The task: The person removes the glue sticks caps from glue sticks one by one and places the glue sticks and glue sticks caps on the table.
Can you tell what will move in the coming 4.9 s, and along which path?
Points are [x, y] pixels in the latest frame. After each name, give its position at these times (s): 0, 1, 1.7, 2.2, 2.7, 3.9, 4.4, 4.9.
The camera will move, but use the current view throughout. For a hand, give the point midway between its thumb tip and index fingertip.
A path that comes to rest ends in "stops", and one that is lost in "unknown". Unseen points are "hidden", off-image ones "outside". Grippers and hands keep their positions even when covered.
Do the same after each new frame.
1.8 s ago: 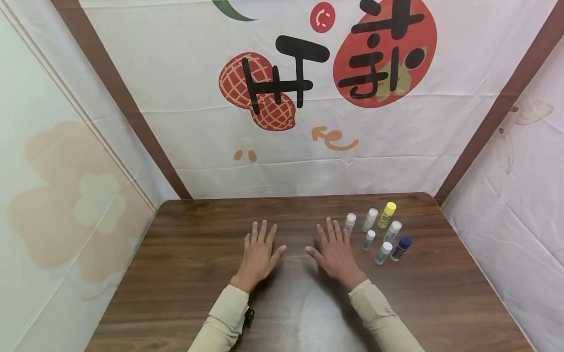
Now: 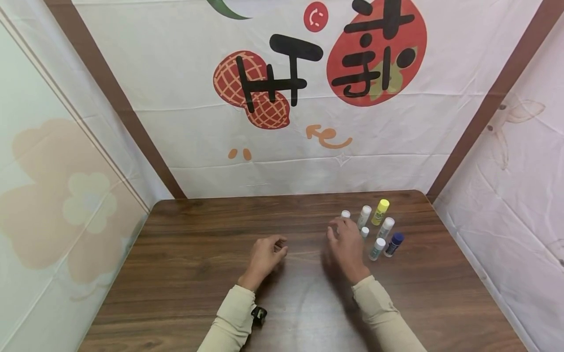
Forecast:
white glue stick: [344, 220] hidden hidden hidden [329, 225] [297, 229] [291, 226] [286, 223]
translucent glue stick cap: [345, 214] [345, 214] [342, 214] [339, 213] [334, 214] [304, 221] stops
left hand: [275, 243] [300, 238] [302, 239] [300, 237] [300, 234] [290, 229] [283, 226] [278, 223]
right hand: [319, 225] [330, 216] [328, 214] [327, 213] [323, 211] [289, 221] [290, 214] [294, 217]

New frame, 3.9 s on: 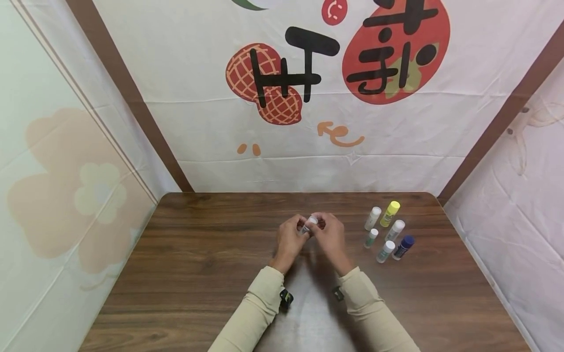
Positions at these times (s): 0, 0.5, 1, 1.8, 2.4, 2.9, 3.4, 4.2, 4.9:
white glue stick: [306, 228] [299, 224] [294, 222] stops
left hand: [298, 227] [291, 224] [286, 221] [284, 218] stops

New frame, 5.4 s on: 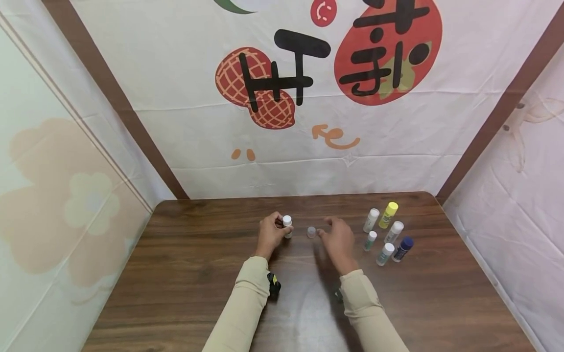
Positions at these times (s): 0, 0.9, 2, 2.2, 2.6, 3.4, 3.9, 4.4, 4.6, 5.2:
white glue stick with teal label: [384, 256] hidden [383, 257] [382, 257] [382, 257] [363, 246] [344, 245] [323, 243] [316, 243] [299, 244]
white glue stick cap: [389, 247] hidden [388, 248] [388, 249] [388, 249] [375, 239] [357, 239] [336, 238] [329, 238] [311, 238]
left hand: [277, 225] [277, 225] [277, 226] [277, 226] [276, 227] [276, 224] [270, 227] [273, 235] [275, 236] [284, 241]
right hand: [311, 224] [354, 228] [375, 246] [375, 246] [375, 247] [362, 239] [343, 238] [323, 238] [316, 238] [298, 238]

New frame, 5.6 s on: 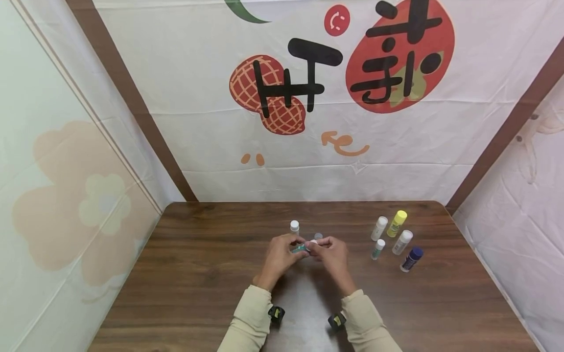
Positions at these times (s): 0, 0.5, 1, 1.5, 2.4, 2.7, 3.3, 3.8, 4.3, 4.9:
left hand: [296, 248] [296, 247] [294, 248] [296, 249] [294, 251] [294, 249] [292, 247] [287, 244] [283, 243] [282, 244]
right hand: [299, 243] [296, 244] [294, 244] [295, 245] [295, 245] [294, 244] [293, 241] [299, 238] [305, 242] [312, 254]

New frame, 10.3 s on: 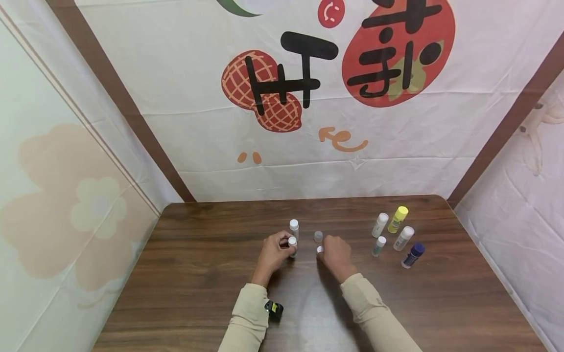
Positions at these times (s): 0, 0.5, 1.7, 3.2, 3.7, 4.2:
right hand: [312, 253] [312, 254] [331, 242] [366, 239] stops

